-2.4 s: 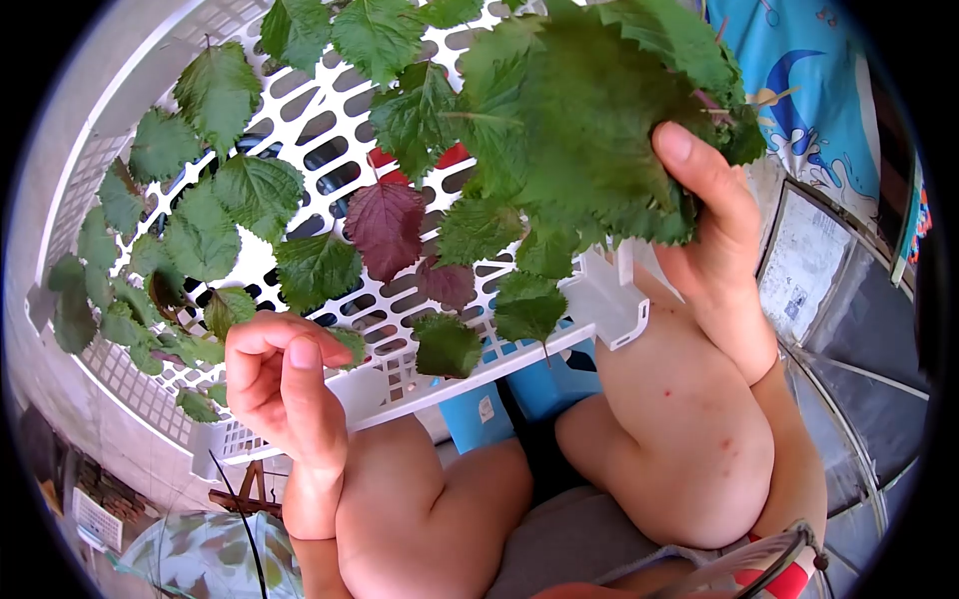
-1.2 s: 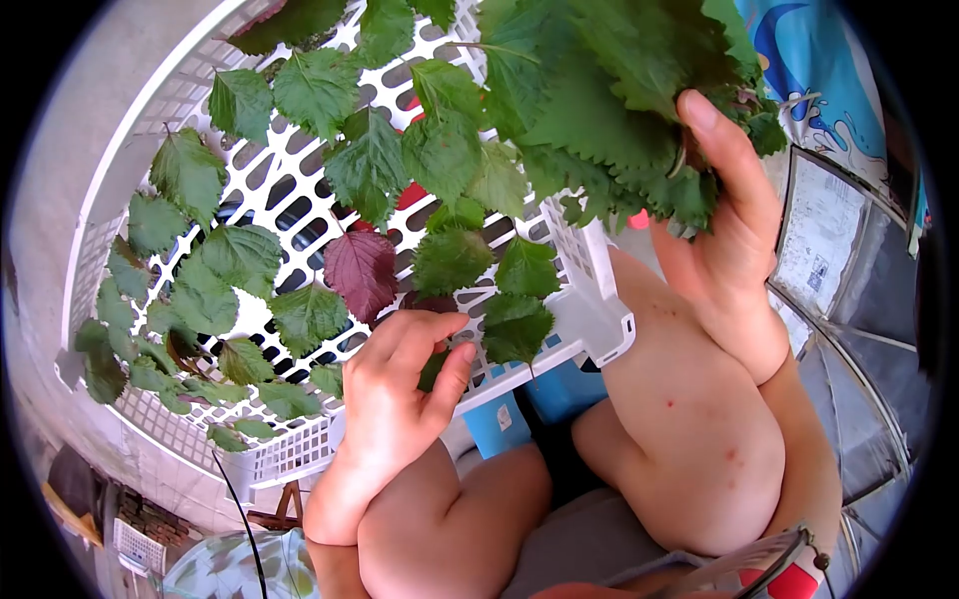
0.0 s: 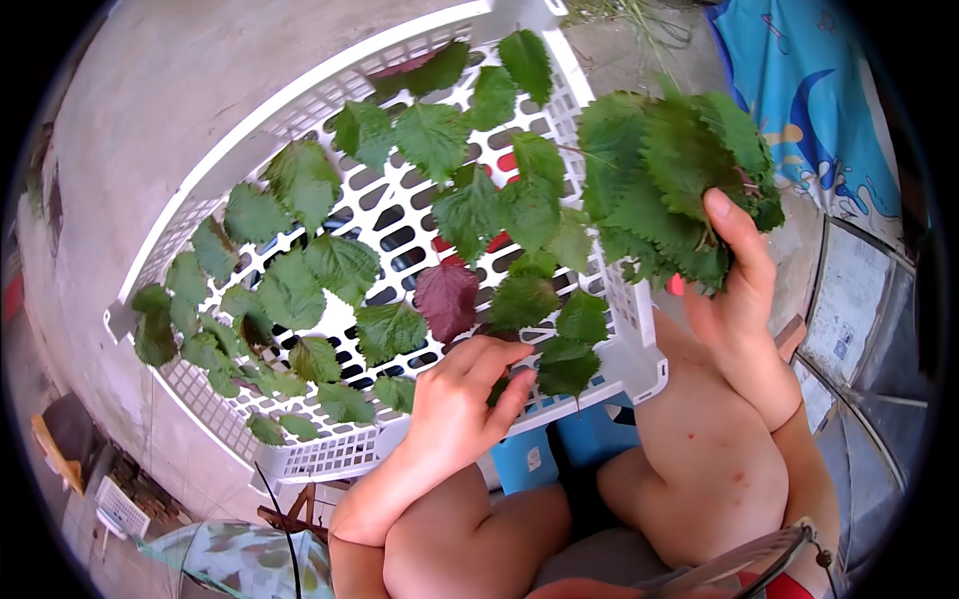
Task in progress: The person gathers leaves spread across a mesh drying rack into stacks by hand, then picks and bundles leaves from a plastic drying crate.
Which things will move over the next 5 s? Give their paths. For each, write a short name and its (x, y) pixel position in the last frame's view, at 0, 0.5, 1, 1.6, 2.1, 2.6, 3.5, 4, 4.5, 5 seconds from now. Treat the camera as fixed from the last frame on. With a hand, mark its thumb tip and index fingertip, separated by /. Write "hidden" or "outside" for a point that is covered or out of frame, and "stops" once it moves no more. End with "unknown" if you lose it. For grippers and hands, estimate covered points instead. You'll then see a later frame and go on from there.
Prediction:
stack of green perilla leaves: (674, 183) (673, 185) (669, 184) (653, 190) hidden hidden hidden (644, 195) (641, 197) (620, 208)
green perilla leaf with purplish underside: (186, 279) (186, 279) (186, 279) (186, 279) (182, 272) (183, 270) (198, 247) (190, 250) (194, 247) (240, 292)
green perilla leaf with purplish underside: (214, 249) (214, 249) (214, 249) (214, 249) (214, 249) (214, 249) (214, 249) (214, 243) (205, 237) (203, 274)
left hand: (519, 374)/(520, 352) (515, 379)/(513, 359) (473, 376)/(466, 356) (198, 327)/(190, 312) (200, 296)/(186, 279) (199, 294)/(195, 289) (201, 282)/(194, 273) (227, 261)/(208, 262) (213, 268)/(211, 273) (185, 322)/(178, 326)

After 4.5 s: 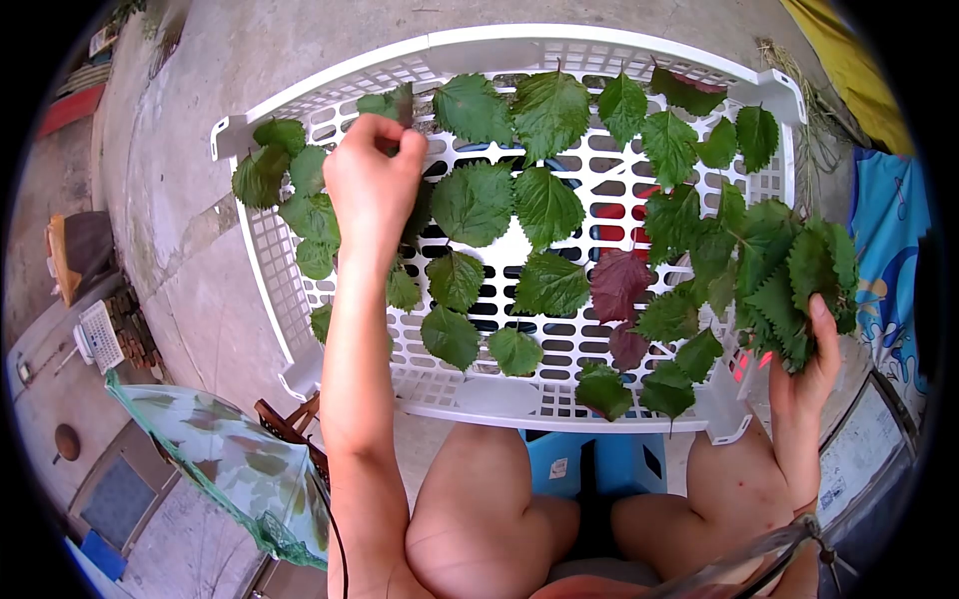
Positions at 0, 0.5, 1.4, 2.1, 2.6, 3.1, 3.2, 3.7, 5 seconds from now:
stack of green perilla leaves: (794, 279) (781, 279) (764, 289) (762, 291) (744, 306) (742, 307) (741, 303) (728, 301) (722, 313)
green perilla leaf with purplish underside: (382, 106) (433, 172) (582, 288) (685, 313) (689, 331) (697, 336) (699, 340) hidden hidden
green perilla leaf with purplish underside: (402, 103) (405, 131) (564, 238) (672, 297) (683, 323) (692, 332) (696, 334) hidden hidden
left hand: (404, 135)/(397, 139) (364, 164)/(350, 163) (526, 257)/(491, 196) (661, 347)/(680, 318) (664, 348)/(701, 299) (667, 360)/(693, 278) (668, 364)/(702, 276) (683, 363)/(713, 297) (323, 172)/(310, 169)
right hand: (826, 301)/(809, 271) (817, 305)/(801, 267) (784, 309)/(786, 262) (739, 330)/(765, 273) (725, 353)/(752, 275) (719, 364)/(738, 281) (722, 354)/(732, 282) (713, 355)/(724, 286) (744, 344)/(753, 290)

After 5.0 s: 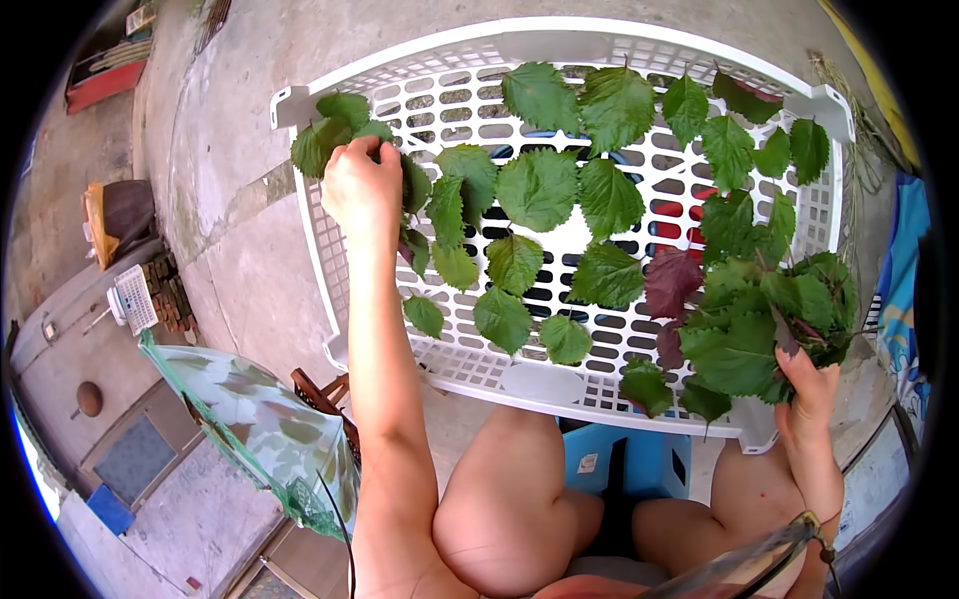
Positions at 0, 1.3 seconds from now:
small green perilla leaf: (375, 139) (744, 325)
left hand: (385, 147)/(372, 143) (717, 358)/(720, 348)
right hand: (785, 355)/(798, 302) (766, 344)/(778, 296)

